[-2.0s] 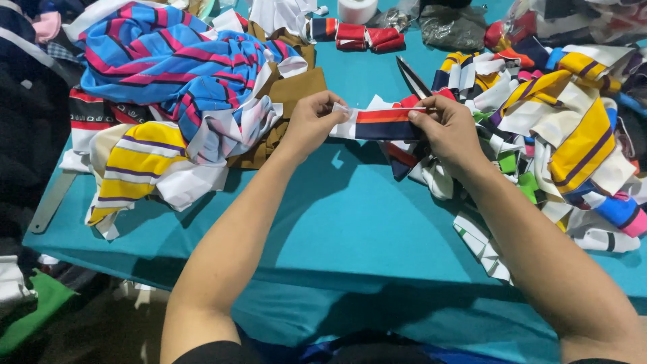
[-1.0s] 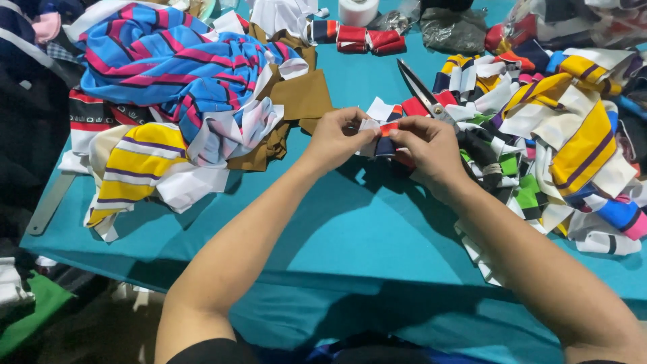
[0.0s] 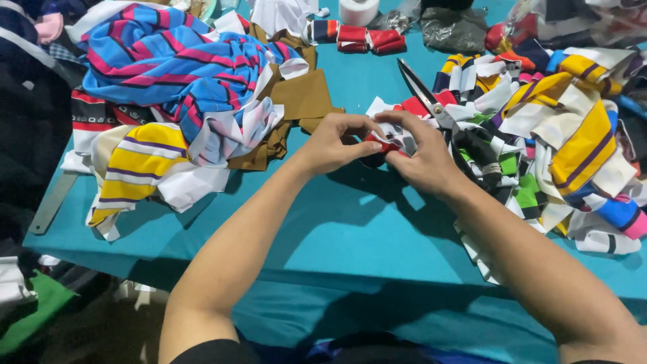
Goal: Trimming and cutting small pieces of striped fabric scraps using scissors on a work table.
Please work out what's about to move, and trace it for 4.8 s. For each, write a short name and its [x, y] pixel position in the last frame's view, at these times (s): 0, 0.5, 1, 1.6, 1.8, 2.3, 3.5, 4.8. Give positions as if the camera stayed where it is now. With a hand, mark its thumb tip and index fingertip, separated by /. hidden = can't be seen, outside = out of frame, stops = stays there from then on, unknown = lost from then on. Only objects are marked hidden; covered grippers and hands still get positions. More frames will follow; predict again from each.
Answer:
short navy and orange fabric strip: [378, 145] [376, 144] [373, 140] [384, 141] [382, 140] [381, 147] [364, 107] [366, 128]
left hand: [385, 145]/[386, 135] [375, 145]/[378, 134] [373, 148]/[379, 139] [381, 142]/[382, 134] [379, 136]/[378, 130] [378, 141]/[381, 135] [351, 108]/[353, 106] [369, 139]/[374, 126]
right hand: [390, 151]/[375, 115] [382, 151]/[376, 141] [382, 140]/[381, 131] [384, 135]/[385, 127] [378, 139]/[382, 124] [390, 143]/[378, 129] [376, 109]/[370, 97] outside

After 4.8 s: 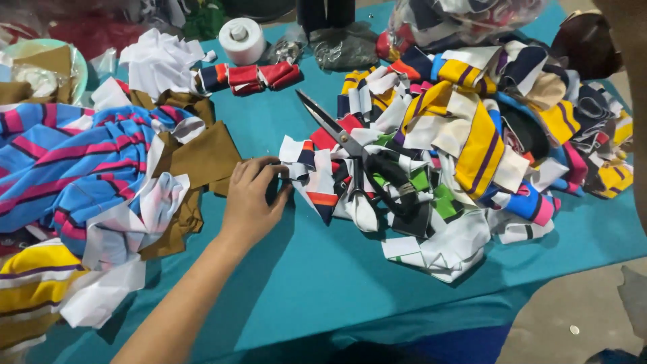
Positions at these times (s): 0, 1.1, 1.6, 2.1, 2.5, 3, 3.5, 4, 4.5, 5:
short navy and orange fabric strip: [280, 176] [377, 200] [327, 185] [323, 185] [323, 185] [322, 188] [323, 187] stops
left hand: [288, 186]/[287, 171] [375, 216]/[375, 201] [333, 189]/[332, 181] [329, 187]/[326, 189] [330, 188]/[327, 189] [329, 189]/[323, 197] [329, 190]/[322, 197] [324, 191]/[323, 184] [324, 194]/[322, 174] [325, 193]/[321, 174]
right hand: [513, 6]/[533, 2] [419, 203]/[393, 182] [344, 180]/[320, 163] [340, 174]/[326, 161] [340, 176]/[326, 166] [341, 177]/[326, 166] [343, 176]/[327, 167] [332, 185]/[317, 172] [330, 191]/[313, 175] [329, 192]/[314, 174]

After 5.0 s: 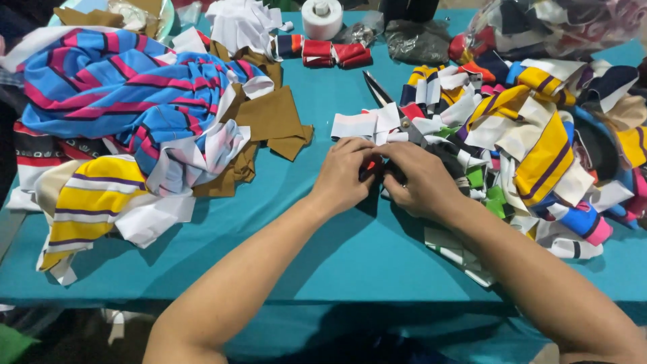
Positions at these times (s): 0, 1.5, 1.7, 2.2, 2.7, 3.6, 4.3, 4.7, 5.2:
short navy and orange fabric strip: [373, 166] [374, 166] [375, 166] [366, 170] [395, 186] [359, 154] stops
left hand: [374, 178]/[375, 159] [374, 177]/[375, 159] [375, 176]/[377, 156] [371, 171]/[378, 154] [409, 208]/[411, 189] [356, 154]/[361, 147] stops
right hand: [382, 174]/[373, 154] [384, 172]/[374, 151] [386, 171]/[375, 149] [406, 155]/[393, 138] [434, 167]/[422, 124] [389, 165]/[390, 143] [390, 166]/[393, 146] stops

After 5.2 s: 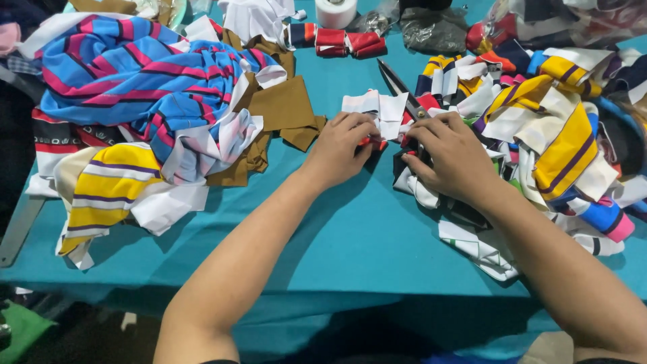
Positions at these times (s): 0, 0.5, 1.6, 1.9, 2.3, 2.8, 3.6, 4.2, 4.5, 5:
large black-handled scissors: [420, 114] [420, 114] [420, 114] [420, 114] [425, 121] [427, 124] [426, 127] [450, 110] [445, 107] [435, 120]
long navy, orange and white fabric strip: [375, 109] [375, 109] [375, 109] [375, 109] [375, 109] [375, 109] [358, 114] [380, 138] [393, 148] [407, 152]
left hand: [369, 146]/[377, 138] [371, 148]/[378, 138] [370, 150]/[377, 140] [370, 149]/[376, 143] [372, 150]/[377, 145] [373, 149]/[377, 143] [404, 187]/[408, 157] [357, 138]/[349, 139] [388, 171]/[387, 141] [390, 160]/[382, 136]
right hand: [405, 159]/[408, 138] [407, 159]/[410, 139] [408, 160]/[409, 139] [414, 145]/[426, 116] [416, 143]/[431, 115] [419, 141]/[431, 115] [413, 138]/[437, 130] [442, 121]/[455, 97] [445, 116]/[456, 92] [438, 128]/[442, 107]

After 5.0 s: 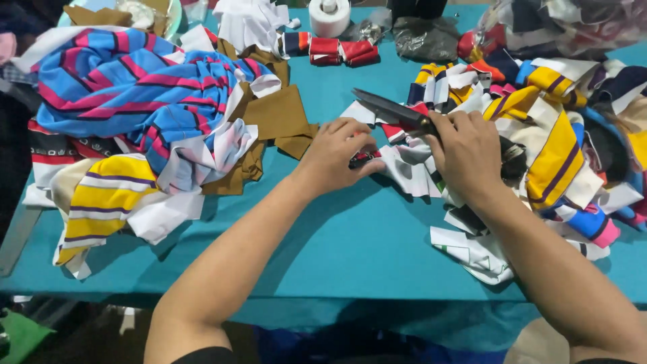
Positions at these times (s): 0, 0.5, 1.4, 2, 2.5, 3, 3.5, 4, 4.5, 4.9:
short navy and orange fabric strip: [361, 160] [360, 160] [359, 160] hidden hidden hidden [326, 151] [350, 158] [376, 164] [371, 170]
large black-handled scissors: [426, 123] [429, 121] [420, 122] [434, 125] [432, 135] [442, 128] [482, 116] [483, 124] stops
long navy, orange and white fabric strip: [396, 157] [385, 155] [379, 142] [347, 133] [354, 136] [372, 145] [360, 158] [388, 149] [425, 129] [404, 148]
left hand: [381, 163]/[372, 140] [371, 163]/[377, 148] [375, 159]/[377, 132] [422, 169]/[423, 139] [401, 177]/[408, 166] [356, 145]/[359, 140] [342, 163]/[329, 121] [391, 173]/[391, 146] [387, 166]/[389, 144] [382, 170]/[385, 153]
right hand: [428, 132]/[432, 110] [429, 131]/[434, 112] [416, 140]/[412, 126] [333, 200]/[327, 163] [431, 153]/[444, 132] [438, 145]/[454, 129] [478, 128]/[491, 117] [404, 176]/[399, 125] [440, 119]/[433, 112] [415, 155]/[396, 126]

